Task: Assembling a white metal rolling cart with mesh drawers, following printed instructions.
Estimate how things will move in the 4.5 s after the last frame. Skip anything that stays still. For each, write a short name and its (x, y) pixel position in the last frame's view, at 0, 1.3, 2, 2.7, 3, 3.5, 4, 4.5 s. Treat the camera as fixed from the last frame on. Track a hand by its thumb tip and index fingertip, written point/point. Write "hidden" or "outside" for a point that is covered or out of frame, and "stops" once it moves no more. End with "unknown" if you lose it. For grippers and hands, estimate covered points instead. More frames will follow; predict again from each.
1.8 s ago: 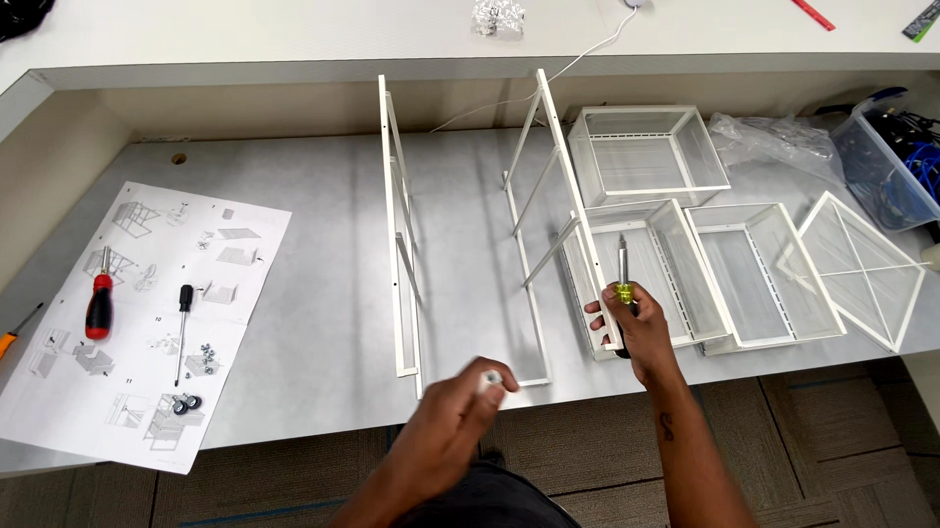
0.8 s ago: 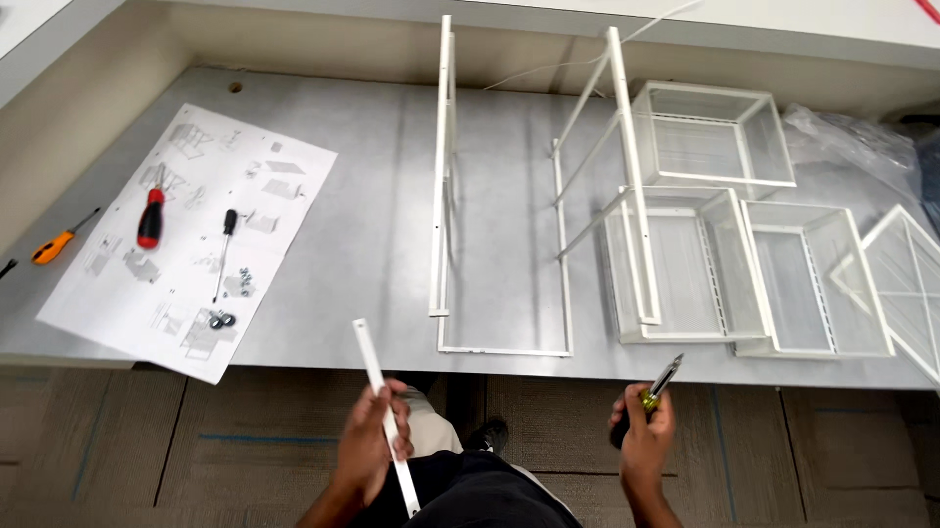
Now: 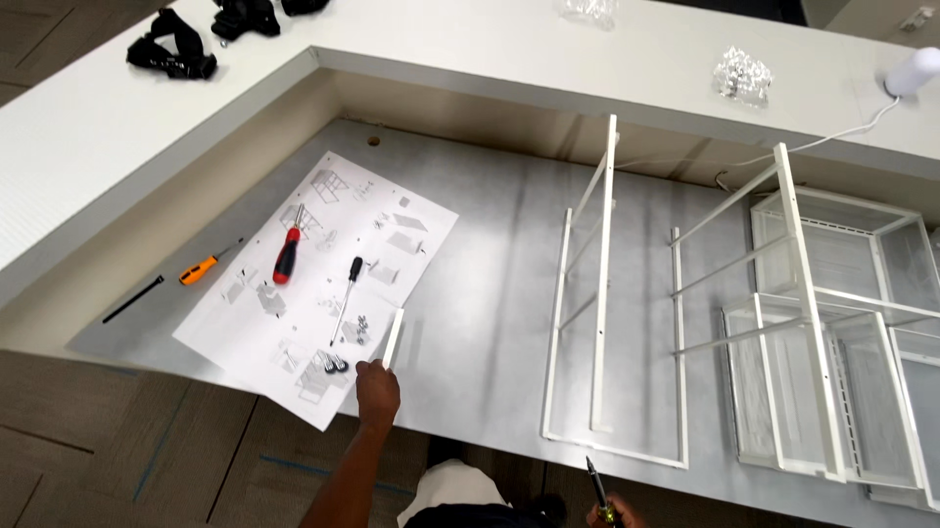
yellow and black screwdriver: hidden hidden outside (831, 459) (822, 451) (818, 468) (780, 480) (723, 469)
white metal cart frame: (683, 308) (683, 308) (663, 295) (663, 293) (664, 284) (663, 287) (630, 291) (624, 281)
left hand: (388, 368)/(384, 365) (476, 345)/(471, 335) (539, 425)/(528, 411) (527, 405)/(517, 401) (520, 394)/(511, 388) (500, 399)/(498, 396) (482, 408)/(481, 408) (502, 406)/(502, 404)

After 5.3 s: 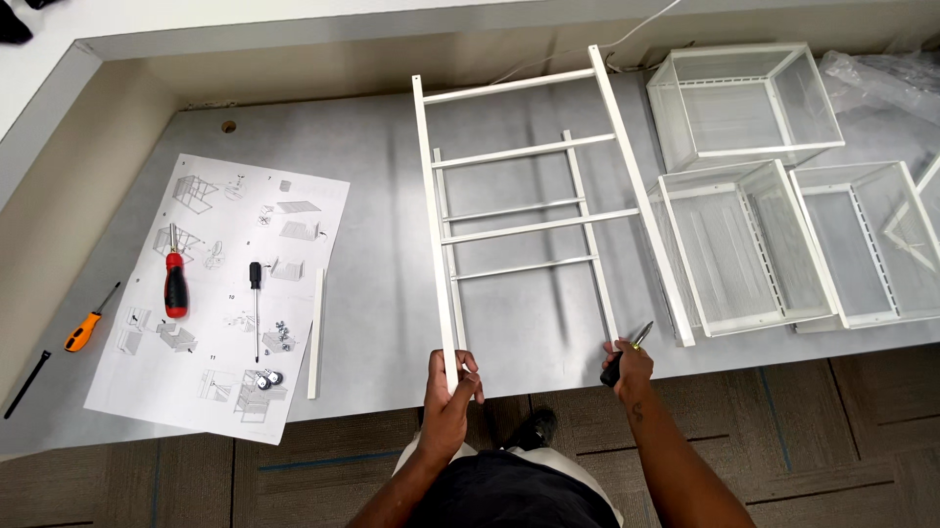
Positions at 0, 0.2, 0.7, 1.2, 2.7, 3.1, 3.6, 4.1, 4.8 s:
yellow and black screwdriver: (627, 353) (629, 351) (614, 368) (532, 423) (499, 433) (500, 433) (500, 436) (493, 408) (500, 395)
white metal cart frame: (529, 220) (528, 219) (538, 200) (547, 199) (544, 203) (545, 204) (546, 203) (545, 189) (548, 175)
left hand: (472, 373)/(467, 370) (477, 368)/(473, 365) (490, 340)/(485, 343) (475, 324)/(495, 336) (481, 323)/(492, 341) (480, 322)/(492, 340) (480, 323)/(491, 340) (484, 303)/(489, 323) (488, 286)/(491, 307)
right hand: (615, 342)/(619, 341) (617, 342)/(620, 339) (604, 361)/(609, 353) (529, 424)/(516, 417) (500, 433)/(482, 433) (500, 434)/(482, 434) (507, 430)/(482, 436) (496, 409)/(479, 419) (506, 400)/(481, 399)

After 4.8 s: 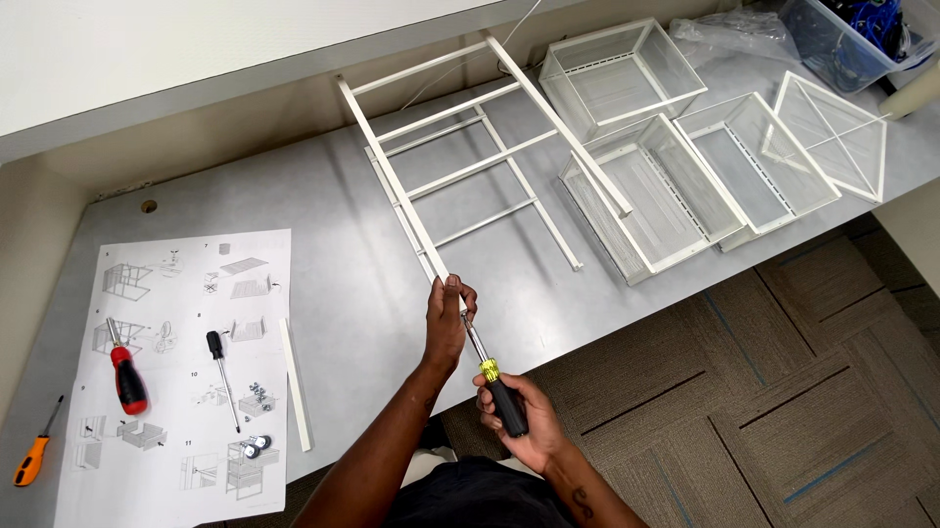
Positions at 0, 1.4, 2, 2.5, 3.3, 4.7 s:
yellow and black screwdriver: (492, 374) (492, 360) (487, 341) (485, 345) (488, 343) (486, 337)
left hand: (453, 276)/(461, 296) (451, 266)/(459, 286) (446, 258)/(456, 274) (446, 256)/(454, 268) stops
right hand: (499, 376)/(476, 383) (504, 362)/(477, 366) (482, 355)/(492, 345) (498, 341)/(470, 359) (501, 346)/(477, 346) (483, 356)/(492, 343)

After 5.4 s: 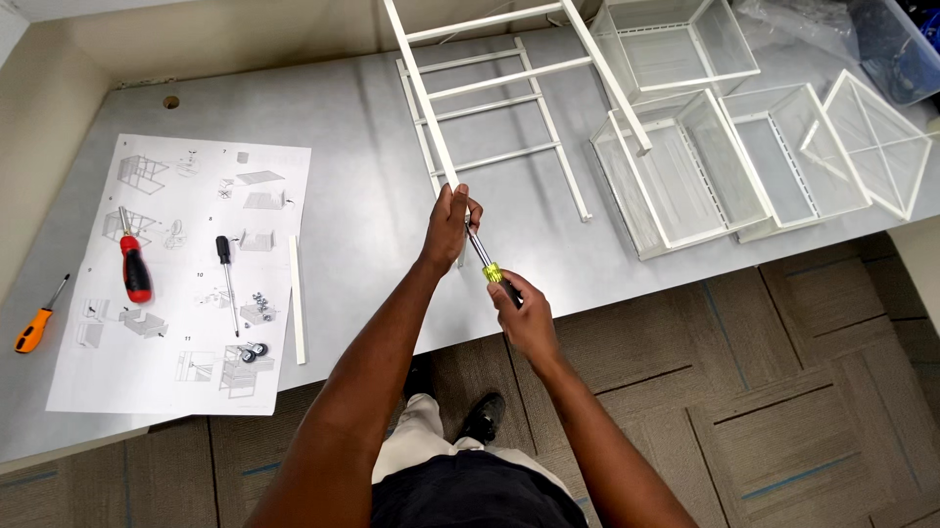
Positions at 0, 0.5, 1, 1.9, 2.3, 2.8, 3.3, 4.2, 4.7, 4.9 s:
yellow and black screwdriver: (493, 273) (493, 280) (489, 280) (478, 286) (481, 280) (477, 286) (481, 289) (487, 304) (495, 299) (496, 301)
left hand: (463, 186)/(469, 201) (464, 188)/(472, 202) (462, 188)/(469, 203) (460, 190)/(467, 204) (459, 190)/(467, 203) (461, 191)/(468, 204) (465, 193)/(470, 206) (472, 207)/(477, 217) stops
right hand: (493, 283)/(490, 276) (512, 281)/(480, 281) (481, 291)/(485, 299) (476, 294)/(476, 305) (480, 292)/(478, 301) (484, 291)/(464, 309) (493, 288)/(470, 308) (487, 316)/(479, 321) (498, 312)/(499, 309) (513, 303)/(486, 313)

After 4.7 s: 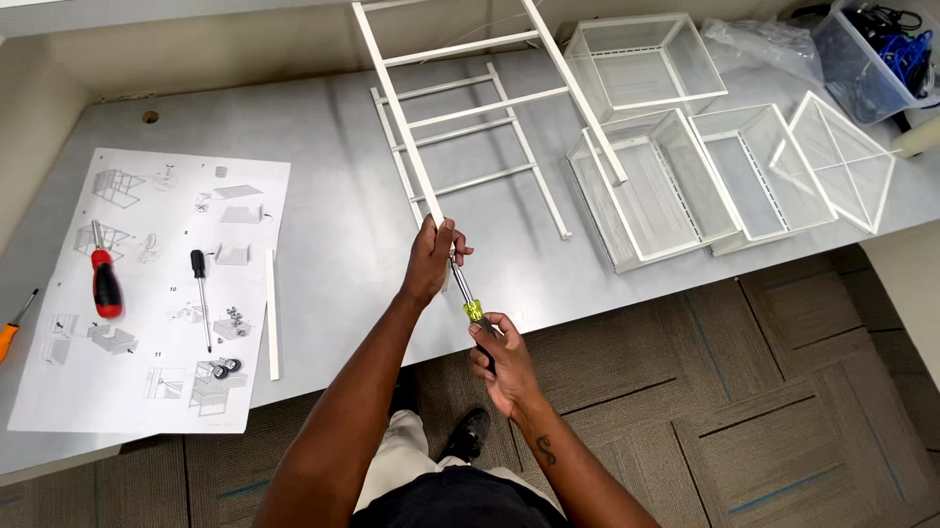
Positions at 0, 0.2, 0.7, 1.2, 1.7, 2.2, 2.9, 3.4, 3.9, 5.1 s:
yellow and black screwdriver: (474, 311) (475, 313) (471, 316) (474, 315) (469, 316) (473, 313) (471, 316) (506, 331) (521, 342) (496, 283)
right hand: (477, 324)/(479, 321) (492, 315)/(466, 325) (485, 316)/(461, 333) (487, 314)/(467, 328) (477, 320)/(459, 333) (483, 314)/(466, 328) (472, 325)/(468, 330) (495, 346)/(493, 343) (508, 353)/(512, 355) (500, 304)/(508, 287)

